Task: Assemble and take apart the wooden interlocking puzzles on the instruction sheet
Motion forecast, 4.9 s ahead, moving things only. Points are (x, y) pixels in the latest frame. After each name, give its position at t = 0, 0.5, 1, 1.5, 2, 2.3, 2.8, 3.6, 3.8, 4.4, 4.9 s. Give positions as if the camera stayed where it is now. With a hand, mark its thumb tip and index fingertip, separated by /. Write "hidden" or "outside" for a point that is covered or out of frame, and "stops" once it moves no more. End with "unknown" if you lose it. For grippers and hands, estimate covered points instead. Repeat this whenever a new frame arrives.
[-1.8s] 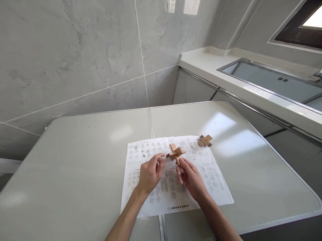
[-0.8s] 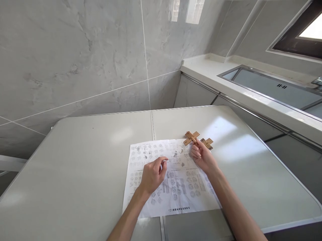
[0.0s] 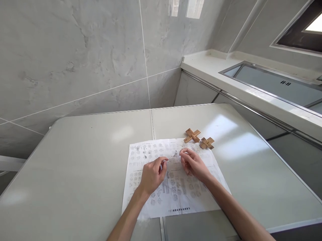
left hand: (166, 163)/(169, 162) (163, 157)/(165, 157) (156, 153)/(158, 155) (157, 152)/(159, 154) (158, 152)/(160, 153) (158, 152)/(160, 153) (158, 153)/(160, 154) (153, 140)/(155, 142) (155, 141)/(156, 143) stops
right hand: (180, 153)/(181, 156) (178, 160)/(180, 164) (183, 158)/(183, 161) (184, 157)/(184, 159) (185, 157)/(185, 158) (185, 154)/(186, 157) (191, 147)/(196, 156) (203, 141)/(203, 151) (210, 140)/(208, 150) (213, 140)/(212, 154) (212, 140)/(213, 155)

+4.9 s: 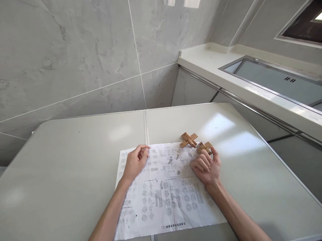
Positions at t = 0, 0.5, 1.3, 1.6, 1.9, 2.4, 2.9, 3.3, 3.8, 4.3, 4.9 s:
light wooden block burr puzzle: (204, 148) (205, 148) (205, 151) (188, 168) (180, 181) (168, 183) (167, 184) (166, 177) (167, 176) (164, 172) (160, 169)
left hand: (149, 149)/(151, 150) (149, 149)/(151, 150) (149, 150)/(151, 150) (152, 154)/(154, 155) (183, 205)/(183, 165) (173, 206)/(174, 172) (172, 207)/(172, 174) (174, 192)/(168, 167) (174, 189)/(168, 163) (171, 184)/(164, 161) (166, 179)/(160, 159)
right hand: (210, 147)/(211, 163) (211, 147)/(212, 163) (202, 153)/(203, 170) (179, 174)/(185, 184) (177, 191)/(184, 190) (172, 192)/(179, 195) (169, 192)/(175, 195) (172, 180)/(177, 185) (172, 180)/(168, 170) (173, 174)/(169, 171) (170, 174)/(166, 169)

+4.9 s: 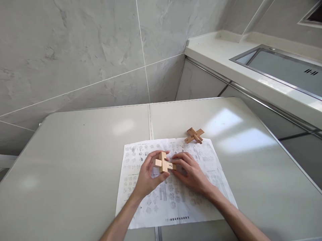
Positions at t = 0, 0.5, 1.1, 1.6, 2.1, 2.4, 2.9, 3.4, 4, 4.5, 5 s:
light wooden block burr puzzle: (165, 163) (167, 167) (165, 165) (171, 173) (165, 166) (162, 164) (162, 163) (160, 164) (132, 149) stops
left hand: (170, 173)/(164, 153) (174, 179)/(167, 156) (170, 173)/(159, 155) (177, 198)/(170, 175) (168, 180)/(162, 164) (161, 178)/(156, 164) (165, 176)/(161, 151) (165, 170)/(165, 153) (140, 149)/(132, 141) (149, 156)/(145, 145) (164, 169)/(166, 164)
right hand: (174, 168)/(170, 163) (175, 172)/(170, 166) (177, 164)/(174, 160) (176, 162)/(175, 161) (177, 164)/(176, 163) (175, 164)/(175, 162) (173, 168)/(167, 161) (174, 170)/(165, 163) (176, 168)/(167, 163) stops

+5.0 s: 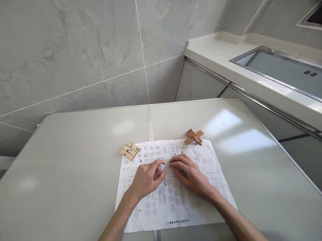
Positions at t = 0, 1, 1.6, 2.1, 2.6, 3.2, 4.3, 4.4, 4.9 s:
dark wooden cross puzzle with flat slats: (194, 137) (194, 137) (198, 137) (198, 137) (190, 145) (171, 165) (169, 161) stops
left hand: (163, 171)/(166, 166) (163, 170)/(166, 168) (163, 170)/(166, 168) (162, 170)/(166, 169) (163, 169)/(166, 168) (163, 170)/(164, 165) (163, 169)/(160, 168) (161, 167)/(159, 161) (162, 165)/(164, 155)
right hand: (175, 168)/(167, 167) (203, 142)/(198, 144) (200, 143)/(199, 147) (203, 141)/(198, 144) (188, 155)/(186, 168) (175, 174)/(182, 184) (178, 161)/(173, 163) (179, 161)/(173, 161) (179, 160)/(173, 160)

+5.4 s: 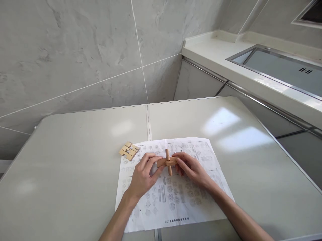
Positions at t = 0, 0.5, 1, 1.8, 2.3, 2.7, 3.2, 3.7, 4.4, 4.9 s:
dark wooden cross puzzle with flat slats: (168, 162) (167, 167) (167, 170) (164, 172) (166, 173) (166, 173) (166, 172) (167, 173) (167, 174) (167, 176)
left hand: (163, 166)/(163, 159) (168, 176)/(167, 152) (171, 179)/(167, 156) (169, 185)/(164, 156) (176, 194)/(166, 160) (174, 191)/(166, 160) (171, 186)/(165, 157) (170, 180)/(165, 157) (171, 182)/(166, 158) (173, 192)/(166, 161)
right hand: (178, 159)/(171, 158) (175, 163)/(170, 163) (176, 164)/(170, 165) (175, 171)/(169, 163) (174, 169)/(172, 171) (175, 169)/(172, 170) (175, 172)/(173, 173) (173, 187)/(169, 167) (173, 180)/(168, 171) (174, 182)/(171, 173)

